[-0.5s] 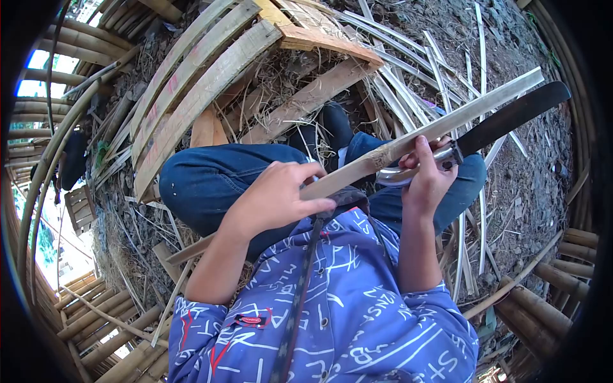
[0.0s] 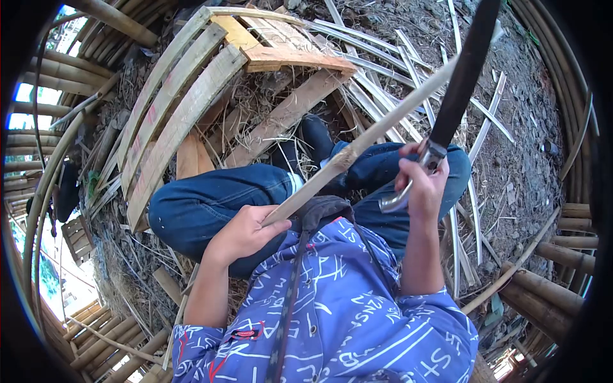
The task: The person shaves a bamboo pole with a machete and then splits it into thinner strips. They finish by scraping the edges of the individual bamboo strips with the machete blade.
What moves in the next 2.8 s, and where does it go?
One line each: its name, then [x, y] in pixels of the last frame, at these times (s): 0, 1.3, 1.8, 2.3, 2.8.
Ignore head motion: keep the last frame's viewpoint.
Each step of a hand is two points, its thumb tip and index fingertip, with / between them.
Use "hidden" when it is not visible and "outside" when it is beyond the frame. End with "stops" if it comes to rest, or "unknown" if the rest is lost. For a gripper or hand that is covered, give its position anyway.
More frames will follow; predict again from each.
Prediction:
long pale bamboo strip: [345, 159] [266, 178] [254, 174] [251, 173] [247, 172]
machete with dark blade and metal handle: [453, 105] [315, 85] [299, 97] [304, 101] [282, 117]
left hand: [290, 220]/[285, 223] [203, 256]/[194, 244] [197, 253]/[188, 240] [195, 247]/[187, 237] [196, 244]/[189, 235]
right hand: [404, 157]/[416, 146] [324, 151]/[335, 144] [315, 164]/[317, 150] [317, 163]/[316, 148] [305, 175]/[303, 162]

